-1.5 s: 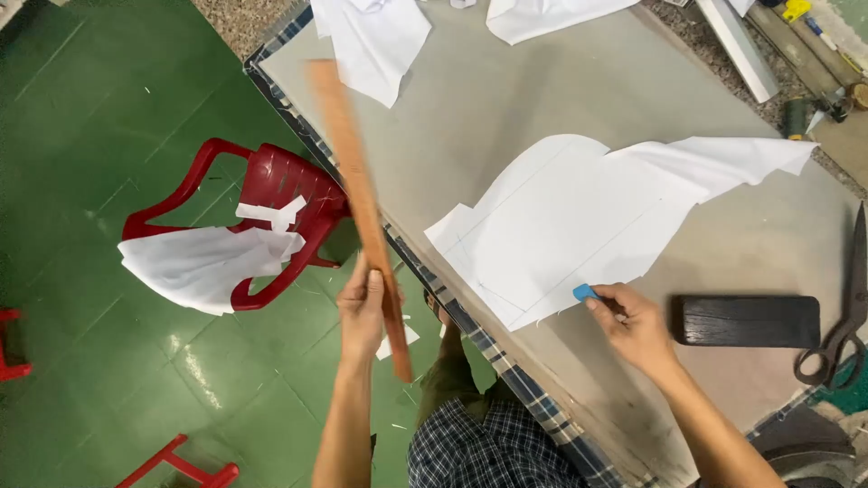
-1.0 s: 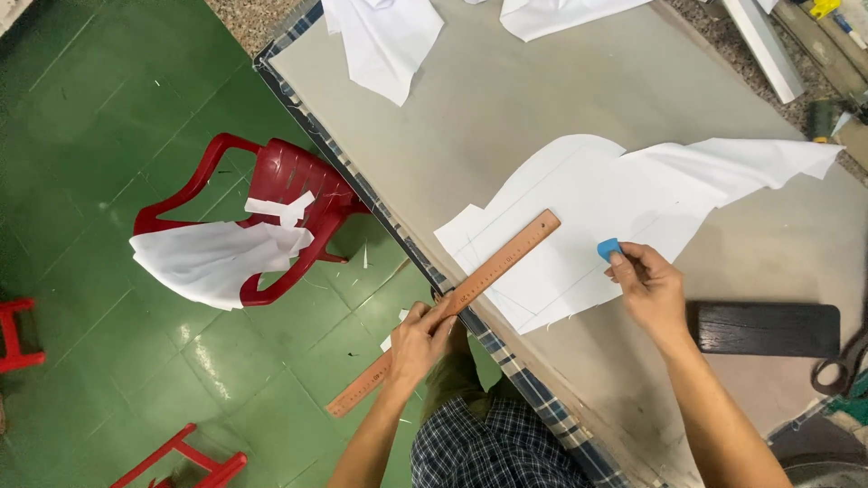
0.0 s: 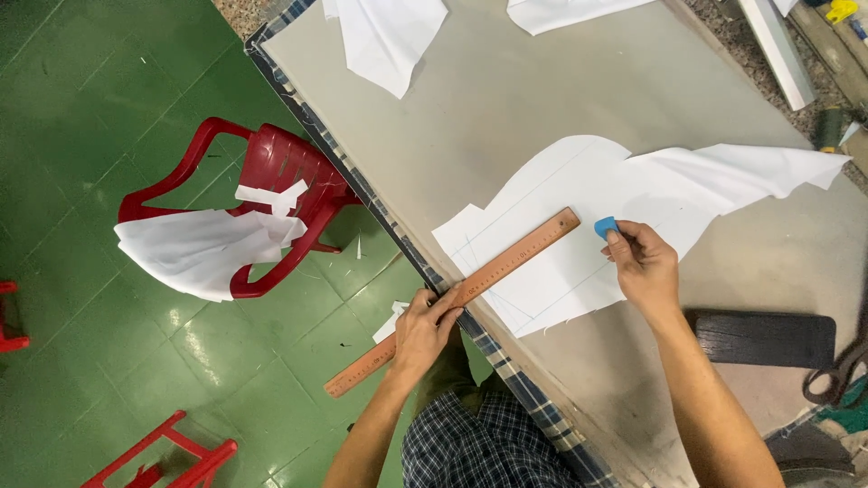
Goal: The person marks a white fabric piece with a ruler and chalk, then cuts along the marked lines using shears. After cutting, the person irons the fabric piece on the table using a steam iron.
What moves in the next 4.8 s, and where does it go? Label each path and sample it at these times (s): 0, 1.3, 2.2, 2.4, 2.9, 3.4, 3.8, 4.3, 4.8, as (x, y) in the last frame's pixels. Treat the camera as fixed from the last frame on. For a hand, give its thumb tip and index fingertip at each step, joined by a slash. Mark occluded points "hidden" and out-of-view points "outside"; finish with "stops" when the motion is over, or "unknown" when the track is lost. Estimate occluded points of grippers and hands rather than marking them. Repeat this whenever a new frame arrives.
wooden ruler: (453, 301) (455, 305) (547, 162) (553, 166) (547, 173) (546, 171) (546, 173) (545, 173) (553, 165)
blue tailor's chalk: (605, 228) (587, 211) (678, 297) (636, 309) (580, 254) (544, 208) (536, 181) (579, 230) (616, 276)
left hand: (458, 311)/(458, 290) (461, 312)/(461, 293) (541, 167)/(563, 172) (546, 168)/(565, 176) (536, 170)/(554, 180) (537, 170)/(554, 180) (537, 172)/(557, 179) (537, 172)/(551, 181) (543, 163)/(563, 171)
right hand: (612, 234)/(611, 229) (594, 221)/(595, 216) (679, 310)/(684, 310) (634, 317)/(641, 319) (579, 260)/(585, 261) (543, 217)/(547, 216) (536, 187)/(540, 187) (581, 238)/(585, 238) (616, 284)/(619, 287)

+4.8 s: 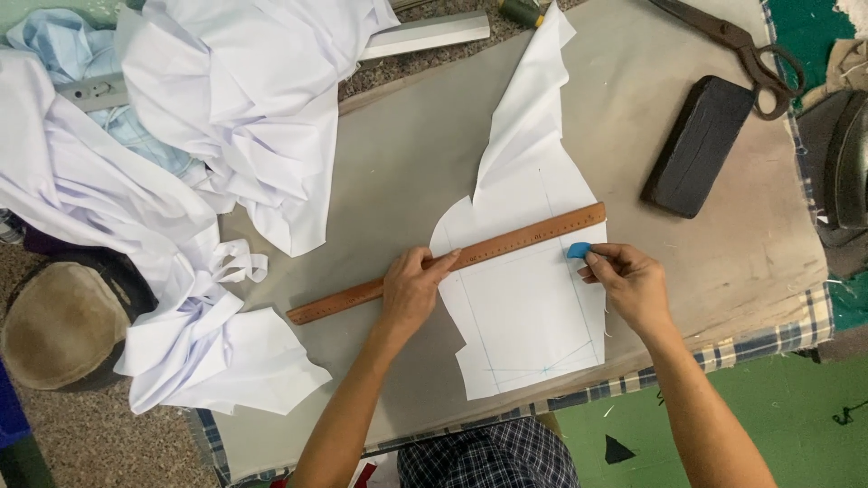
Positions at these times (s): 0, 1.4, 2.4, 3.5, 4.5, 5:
wooden ruler: (448, 264) (442, 248) (441, 247) (340, 218) stops
blue tailor's chalk: (579, 251) (451, 263) (486, 248) (601, 119) stops
large dark metal shears: (740, 43) (740, 43) (740, 43) (740, 43) (794, 115) (667, 429)
left hand: (442, 271)/(457, 256) (435, 255)/(449, 239) (435, 254)/(449, 240) (377, 316)/(347, 307) (402, 366)/(369, 363) (410, 373)/(376, 361)
right hand: (589, 258)/(591, 251) (456, 270)/(458, 262) (494, 254)/(496, 245) (617, 122)/(617, 109) (792, 166)/(817, 129) (669, 481)/(645, 442)

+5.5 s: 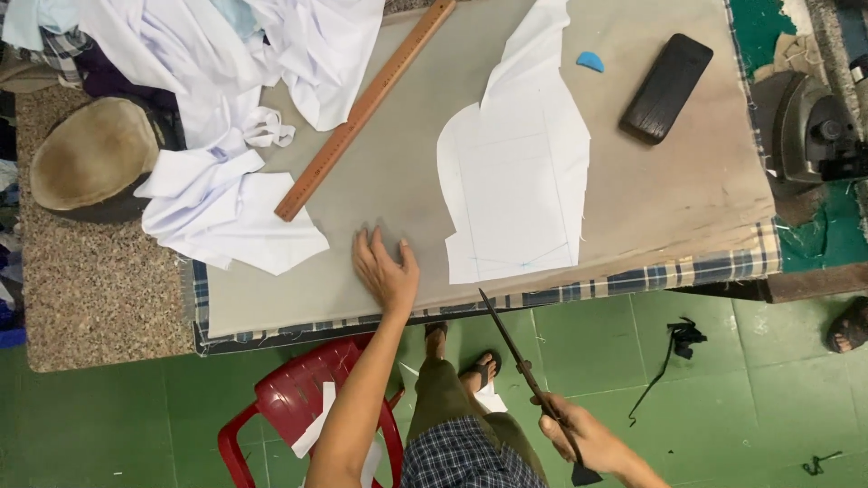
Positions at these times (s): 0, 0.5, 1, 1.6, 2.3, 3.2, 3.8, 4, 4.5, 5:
large dark metal shears: (532, 380) (503, 361) (484, 341) (482, 334) (476, 304) (468, 268) (462, 239) (464, 234) (463, 223) (459, 205)
left hand: (401, 243)/(378, 229) (450, 289)/(441, 254) (461, 300)/(454, 262) (459, 300)/(452, 262) (458, 301)/(453, 263) (457, 296)/(452, 263) stops
right hand: (542, 418)/(524, 406) (512, 396)/(493, 391) (482, 377)/(474, 373) (478, 371)/(472, 376) (471, 334)/(463, 337) (467, 291)/(456, 279) (458, 260)/(453, 280) (460, 255)/(448, 271) (461, 241)/(464, 267) (456, 220)/(450, 244)

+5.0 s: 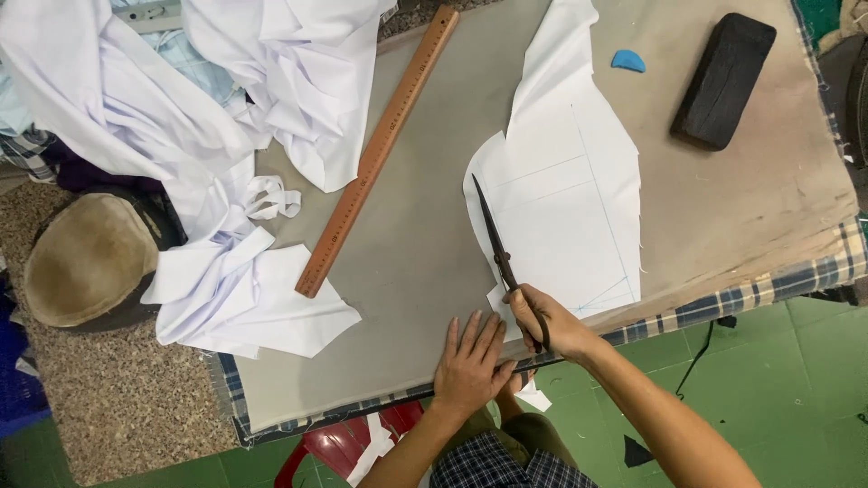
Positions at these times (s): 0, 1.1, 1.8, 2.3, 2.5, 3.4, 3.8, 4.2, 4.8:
large dark metal shears: (505, 264) (506, 259) (633, 425) outside outside (722, 377) (709, 376) (708, 373) (684, 368)
narrow white fabric strip: hidden (472, 238) (472, 238) (533, 331) outside hidden hidden hidden hidden
left hand: (517, 361)/(502, 324) (519, 365)/(506, 330) (504, 348)/(489, 312) (608, 416)/(603, 418) outside (630, 323)/(618, 301) (637, 309)/(624, 284) (630, 300)/(627, 286) (635, 304)/(635, 297)
right hand: (510, 294)/(501, 309) (503, 288)/(508, 309) (651, 471)/(626, 462) outside outside (753, 424)/(713, 412) (750, 413)/(702, 418) (746, 408)/(699, 420) (708, 403)/(669, 401)

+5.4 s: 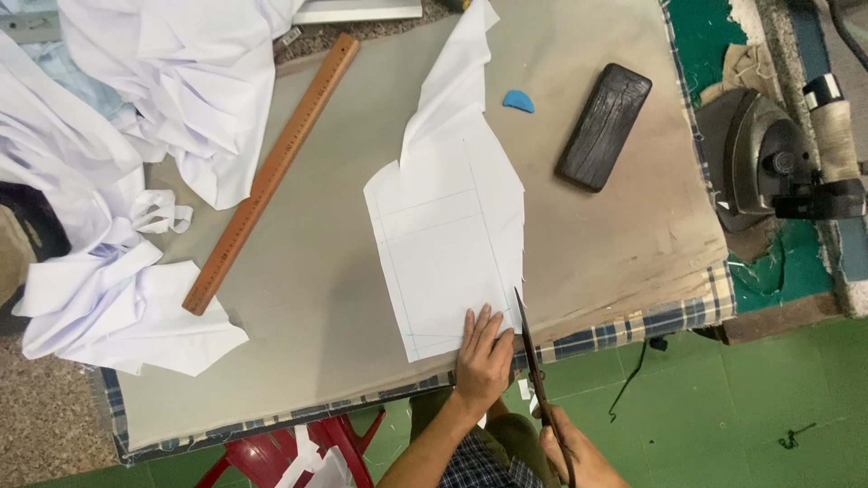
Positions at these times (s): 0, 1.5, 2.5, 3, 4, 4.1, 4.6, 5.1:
large dark metal shears: (540, 385) (537, 353) (523, 306) (520, 292) (596, 316) (623, 279) (648, 246) (586, 261)
left hand: (511, 336)/(512, 329) (512, 336)/(513, 331) (512, 339)/(510, 331) (512, 340)/(511, 334) (448, 301)/(445, 289) (438, 298)/(434, 286) (535, 355)/(525, 349) (540, 327)/(538, 315)
right hand: (538, 419)/(528, 411) (539, 389)/(525, 389) (524, 343)/(512, 333) (519, 325)/(511, 329) (621, 335)/(624, 373) (640, 306)/(630, 338) (699, 249)/(673, 251) (635, 251)/(627, 259)

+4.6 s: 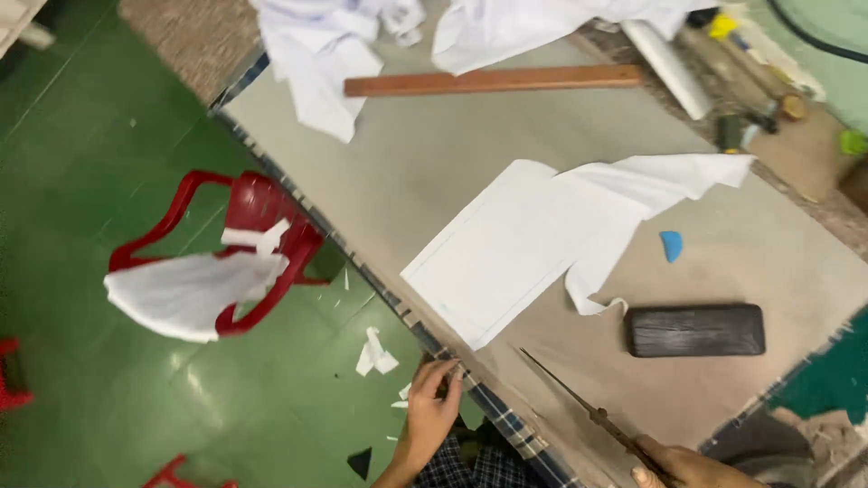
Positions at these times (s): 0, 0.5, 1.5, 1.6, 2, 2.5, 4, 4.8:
large dark metal shears: (604, 420) (559, 375) (535, 368) (534, 370) (525, 363) (512, 366) (457, 358) (448, 339)
small white fabric scrap: hidden hidden hidden hidden hidden hidden (423, 307) (411, 280)
left hand: (459, 372)/(459, 362) (482, 366)/(490, 360) (474, 347)/(481, 350) (474, 346)/(481, 350) (474, 347)/(481, 349) (472, 350)/(478, 354) (423, 297)/(427, 301) (421, 297)/(422, 302)
right hand: (629, 462)/(612, 445) (594, 410)/(581, 410) (562, 402)/(560, 400) (559, 405)/(552, 392) (547, 395)/(541, 386) (534, 400)/(536, 394) (455, 391)/(464, 365) (447, 374)/(449, 374)

